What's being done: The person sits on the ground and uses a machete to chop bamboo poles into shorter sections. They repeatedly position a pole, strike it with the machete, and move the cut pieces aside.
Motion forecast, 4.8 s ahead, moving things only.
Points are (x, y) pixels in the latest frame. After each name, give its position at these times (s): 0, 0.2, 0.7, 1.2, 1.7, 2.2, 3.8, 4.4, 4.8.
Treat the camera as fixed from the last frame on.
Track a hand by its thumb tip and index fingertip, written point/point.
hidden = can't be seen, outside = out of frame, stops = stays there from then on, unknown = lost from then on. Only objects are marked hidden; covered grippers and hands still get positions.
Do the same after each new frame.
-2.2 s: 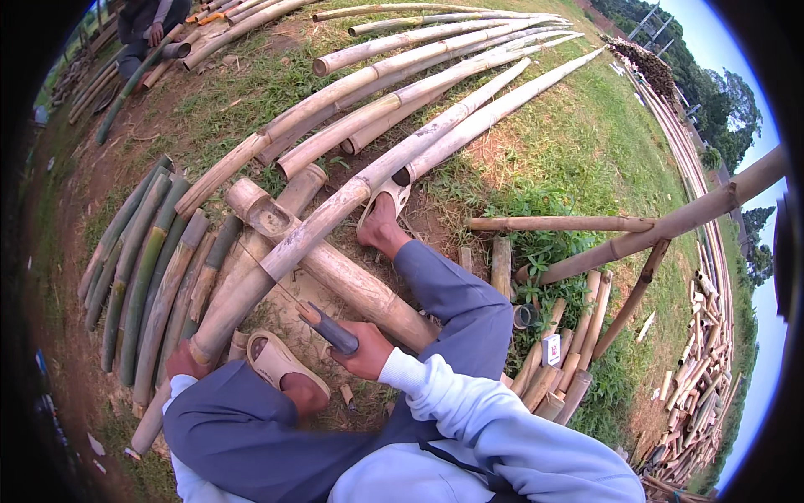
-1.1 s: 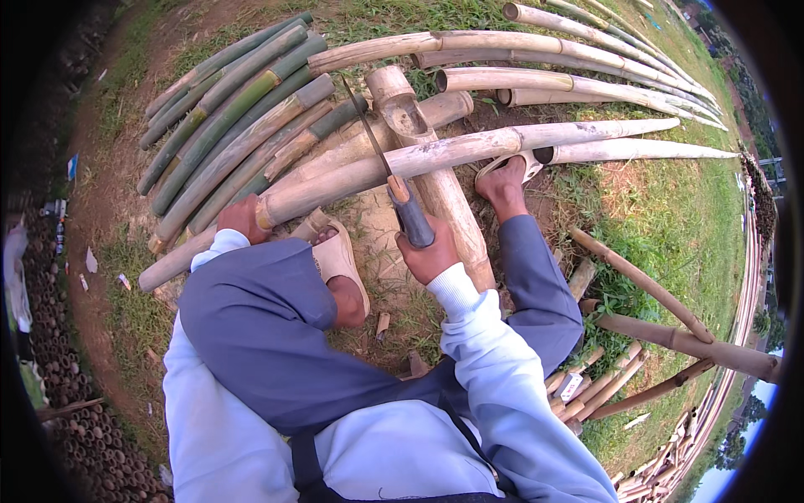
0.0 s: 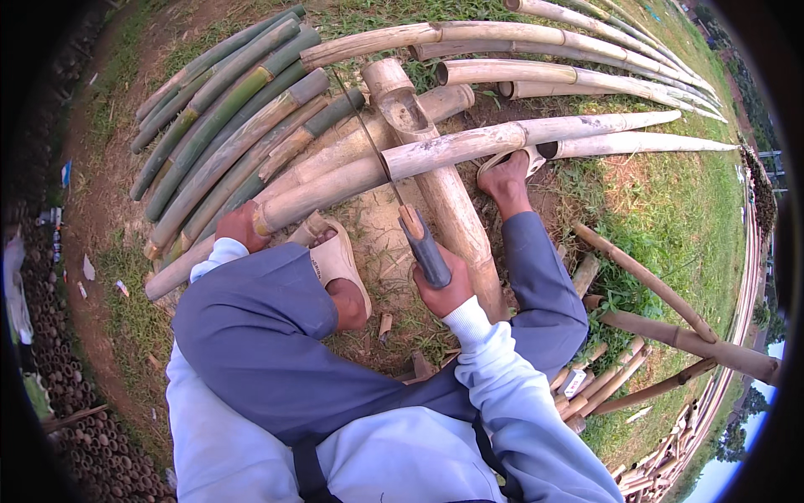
hand saw with dark handle: (400, 199) (420, 255) (391, 215) (452, 282) (472, 228) (580, 244) (607, 333) (600, 328) (616, 339)
long pale bamboo pole: (490, 140) (483, 140) (483, 138) (516, 135) (516, 135) (516, 135) (590, 131) (584, 128) (585, 120)
short tan bamboo section: hidden hidden (274, 211) (215, 150) (217, 127) (335, 96) stops
left hand: (266, 236)/(254, 209) (263, 238)/(250, 213) (252, 248)/(240, 224) (204, 186)/(189, 170) (223, 144)/(199, 118) (312, 74)/(326, 53) (513, 156)/(494, 122) (491, 155)/(472, 125) (452, 138)/(439, 112)
right hand: (422, 273)/(425, 262) (441, 336)/(441, 321) (417, 290)/(420, 280) (474, 369)/(480, 360) (490, 355)/(497, 345) (555, 351)/(566, 342) (577, 398)/(580, 402) (569, 400)/(576, 395) (577, 400)/(587, 396)

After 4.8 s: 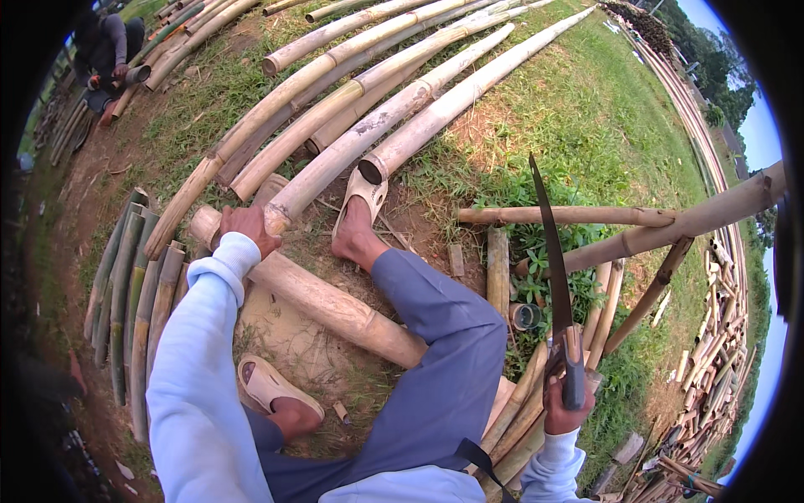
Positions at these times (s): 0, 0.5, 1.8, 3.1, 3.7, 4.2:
hand saw with dark handle: (560, 296) (505, 286) (438, 236) stops
long pale bamboo pole: (364, 132) (269, 221) (272, 253) stops
thin bamboo measuring stick: (186, 418) (186, 418) (226, 463) (159, 406) (155, 382) (169, 360)
left hand: (276, 240)/(256, 226) (167, 382)/(149, 363) (254, 463)/(235, 447) (179, 390)/(167, 367) (186, 367)/(165, 342) (217, 357)/(189, 325)
right hand: (551, 382)/(561, 371) (505, 346)/(509, 333) (433, 248)/(422, 234) (248, 303)/(219, 288) (241, 287)/(222, 272) (253, 290)/(221, 269)

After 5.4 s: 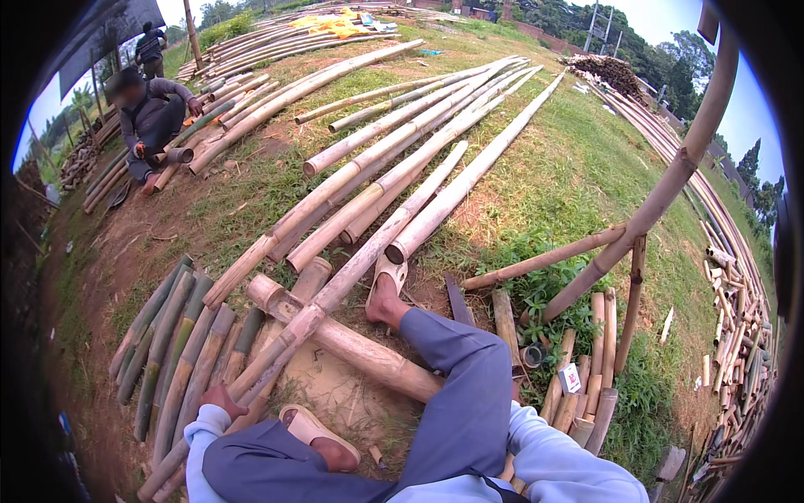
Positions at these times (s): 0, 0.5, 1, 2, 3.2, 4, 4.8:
hand saw with dark handle: (460, 306) (465, 307) (517, 347) (345, 393) (322, 383) (315, 383) (344, 393)
thin bamboo measuring stick: (226, 396) (222, 401) (224, 401) (227, 413) (229, 403) (227, 402) (225, 413)
left hand: (247, 411)/(225, 396) (240, 418)/(217, 396) (243, 415)/(222, 402) (247, 428)/(229, 411) (250, 419)/(232, 410) (247, 417)/(230, 409) (245, 427)/(226, 409)
right hand: (406, 363)/(407, 355) (448, 393)/(451, 386) (533, 393)/(539, 386) (401, 447)/(407, 436) (366, 427)/(367, 410) (359, 427)/(364, 414) (397, 444)/(390, 426)

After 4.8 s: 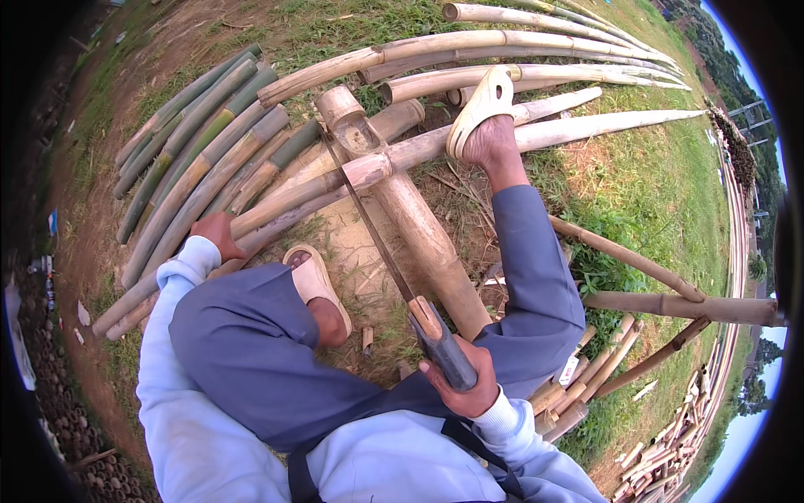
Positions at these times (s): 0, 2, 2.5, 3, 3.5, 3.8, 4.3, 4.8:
hand saw with dark handle: (397, 277) (382, 238) (387, 241) (376, 225) (382, 235) (401, 263) (397, 262) (404, 272)
right hand: (421, 363)/(425, 338) (414, 339)/(419, 315) (412, 333)/(423, 324) (407, 318)/(413, 304) (416, 329)/(419, 312) (430, 342)/(433, 325) (429, 343)/(430, 321) (435, 348)/(439, 331)

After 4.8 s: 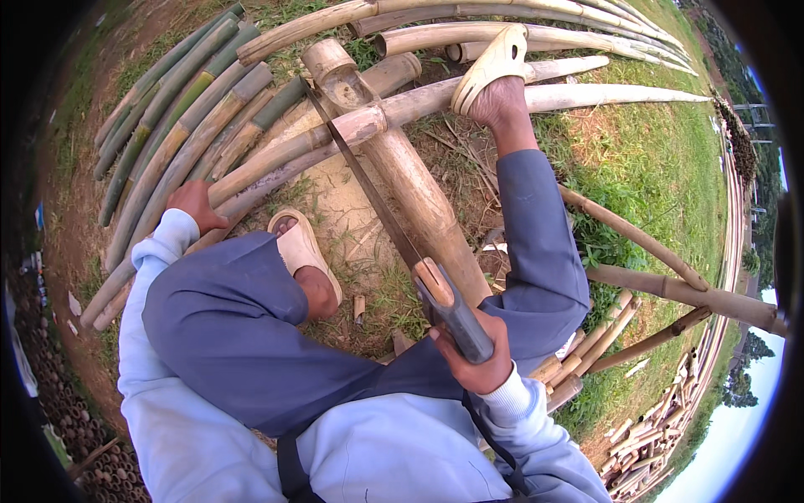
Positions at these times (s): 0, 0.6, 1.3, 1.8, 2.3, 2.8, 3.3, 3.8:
hand saw with dark handle: (400, 239) (364, 167) (395, 237) (381, 210) (376, 200) (368, 191) (370, 190) (369, 175)
right hand: (434, 324)/(438, 305) (392, 268)/(400, 248) (433, 335)/(432, 315) (422, 309)/(422, 290) (418, 300)/(421, 280) (412, 287)/(413, 269) (409, 289)/(414, 267) (402, 271)/(406, 252)

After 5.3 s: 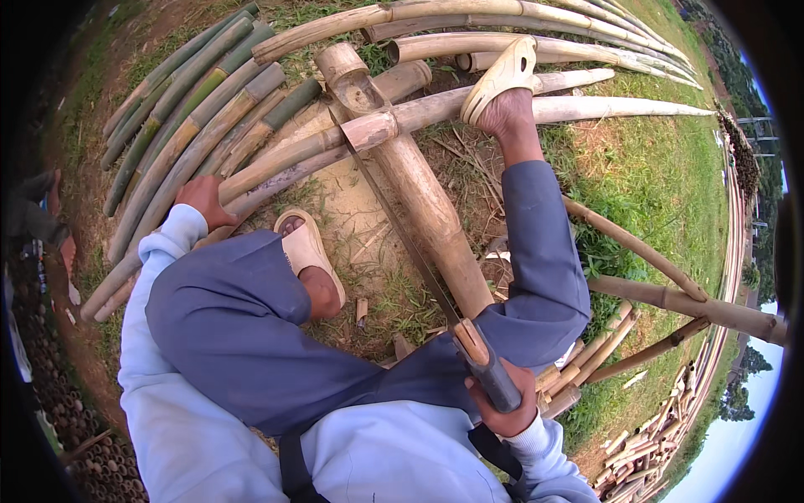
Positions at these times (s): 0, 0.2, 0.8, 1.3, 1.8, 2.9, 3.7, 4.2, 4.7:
hand saw with dark handle: (437, 289) (374, 169) (381, 188) (431, 289) (394, 219) (359, 140) (364, 146) (362, 152) (388, 200)
long pale bamboo pole: (371, 130) (371, 130) (371, 130) (371, 130) (371, 130) (371, 130) (371, 130) (320, 148) (334, 141)
thin bamboo measuring stick: (214, 195) (220, 187) (218, 191) (213, 197) (212, 190) (213, 187) (221, 159) stops
left hand: (232, 222)/(215, 195) (236, 211)/(219, 181) (236, 212)/(219, 183) (231, 220)/(212, 197) (233, 212)/(214, 188) (233, 184)/(218, 174) (208, 209)/(184, 187) (254, 222)/(228, 185) (246, 215)/(226, 187)
right hand: (465, 376)/(462, 353) (407, 254)/(410, 241) (418, 269)/(420, 258) (464, 374)/(466, 361) (427, 309)/(430, 288) (383, 209)/(391, 203) (398, 220)/(402, 212) (391, 223)/(397, 220) (425, 293)/(428, 273)

